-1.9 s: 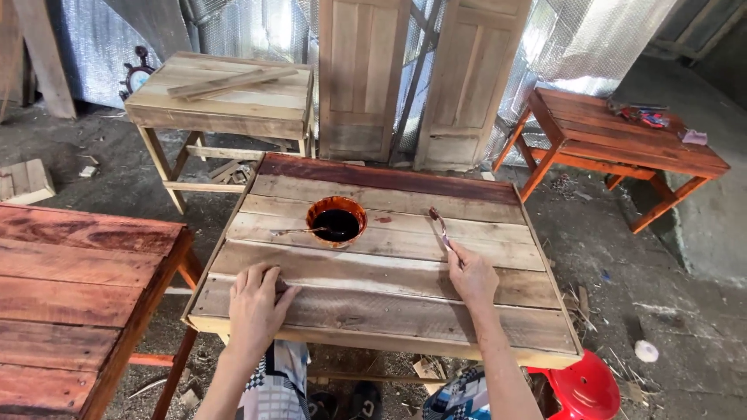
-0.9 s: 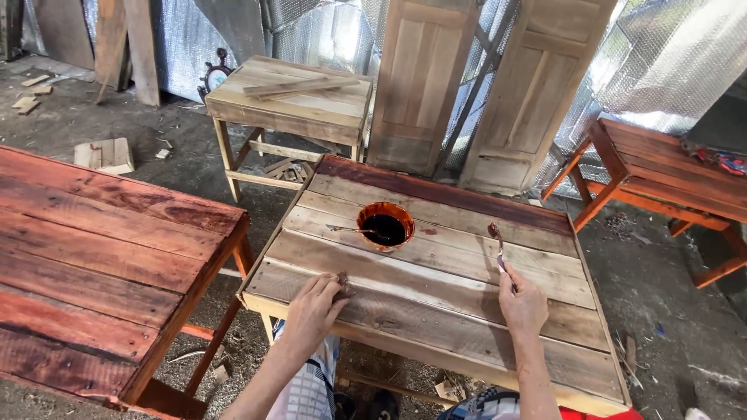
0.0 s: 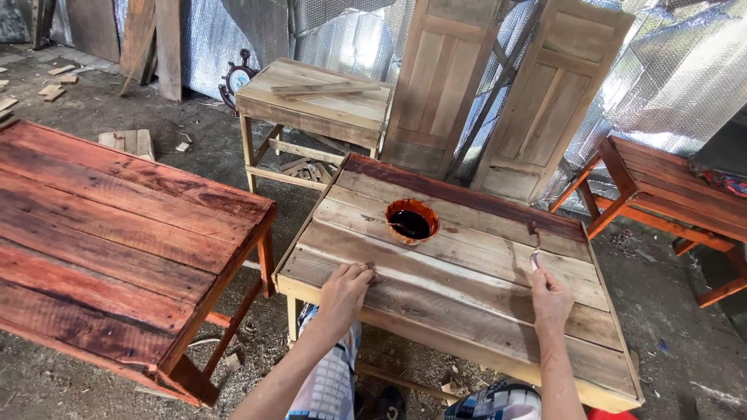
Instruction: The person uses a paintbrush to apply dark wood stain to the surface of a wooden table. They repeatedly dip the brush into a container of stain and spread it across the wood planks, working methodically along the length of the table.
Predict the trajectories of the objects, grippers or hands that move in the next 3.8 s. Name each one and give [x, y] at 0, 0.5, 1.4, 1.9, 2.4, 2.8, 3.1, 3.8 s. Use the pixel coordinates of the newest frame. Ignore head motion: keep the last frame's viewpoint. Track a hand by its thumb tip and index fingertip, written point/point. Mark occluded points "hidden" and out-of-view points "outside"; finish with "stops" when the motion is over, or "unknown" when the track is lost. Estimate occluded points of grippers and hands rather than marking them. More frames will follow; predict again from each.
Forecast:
stain-covered toothbrush: [536, 252] [549, 261] [580, 264] [575, 266] [585, 269] [587, 275] [596, 277] [597, 278]
small brown sandpaper pad: [371, 274] [417, 305] [498, 229] hidden hidden hidden [567, 239] [537, 231]
left hand: [366, 284]/[370, 277] [404, 306]/[415, 296] [479, 229]/[486, 234] [535, 235]/[529, 246] [524, 230]/[526, 237] [547, 237]/[542, 249] [560, 234]/[565, 241] [526, 225]/[528, 237]
right hand: [537, 270]/[538, 264] [549, 283]/[540, 287] [579, 283]/[568, 294] [574, 283]/[563, 300] [585, 289]/[576, 281] [584, 294]/[579, 285] [592, 296]/[581, 293] [592, 297]/[581, 289]

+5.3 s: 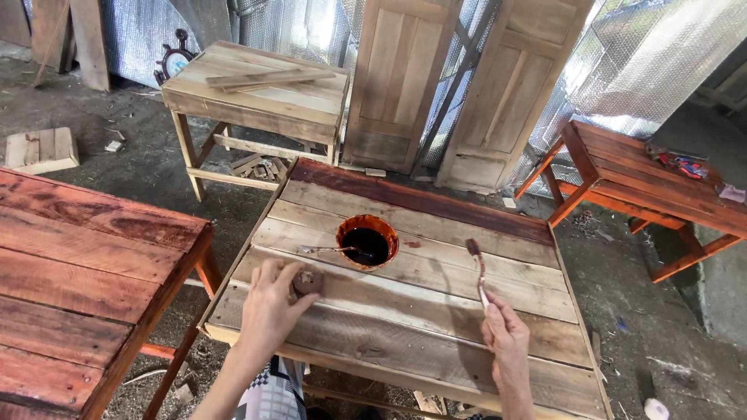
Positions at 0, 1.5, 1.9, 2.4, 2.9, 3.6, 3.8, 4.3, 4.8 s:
stain-covered toothbrush: [481, 280] [396, 276] [396, 269] [417, 239] [407, 237] [414, 268] [408, 266] [455, 253] [453, 262]
left hand: [314, 298]/[300, 266] [318, 245]/[328, 249] [315, 243]/[326, 247] [321, 242]/[329, 248] [307, 240]/[317, 245] [306, 238]/[314, 243] [311, 241]/[319, 246] [320, 244]/[326, 252] [328, 265]/[315, 235]
right hand: [488, 310]/[486, 293] [409, 286]/[398, 279] [412, 291]/[408, 281] [431, 243]/[428, 244] [424, 241]/[421, 241] [431, 286]/[421, 272] [424, 282]/[415, 269] [467, 277]/[460, 264] [468, 284]/[456, 262]

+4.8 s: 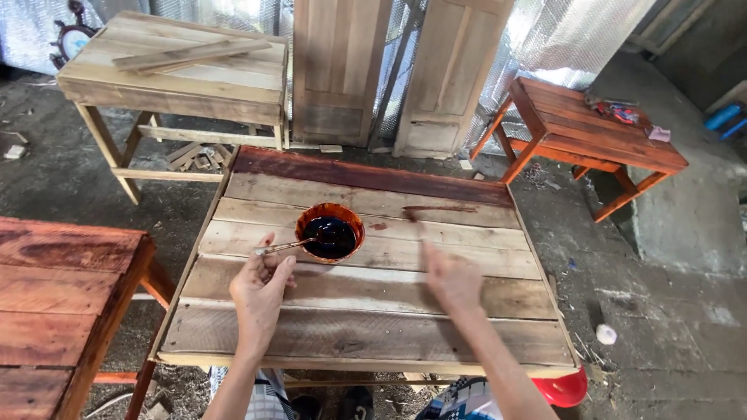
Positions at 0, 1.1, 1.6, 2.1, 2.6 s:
left hand: [291, 263]/[271, 232] [288, 293]/[276, 269] [289, 294]/[278, 271] [289, 295]/[275, 273] [291, 292]/[277, 265]
right hand: [438, 256]/[424, 236] [484, 252]/[489, 270] [500, 231]/[501, 237] [508, 248]/[506, 260] [517, 256]/[511, 236]

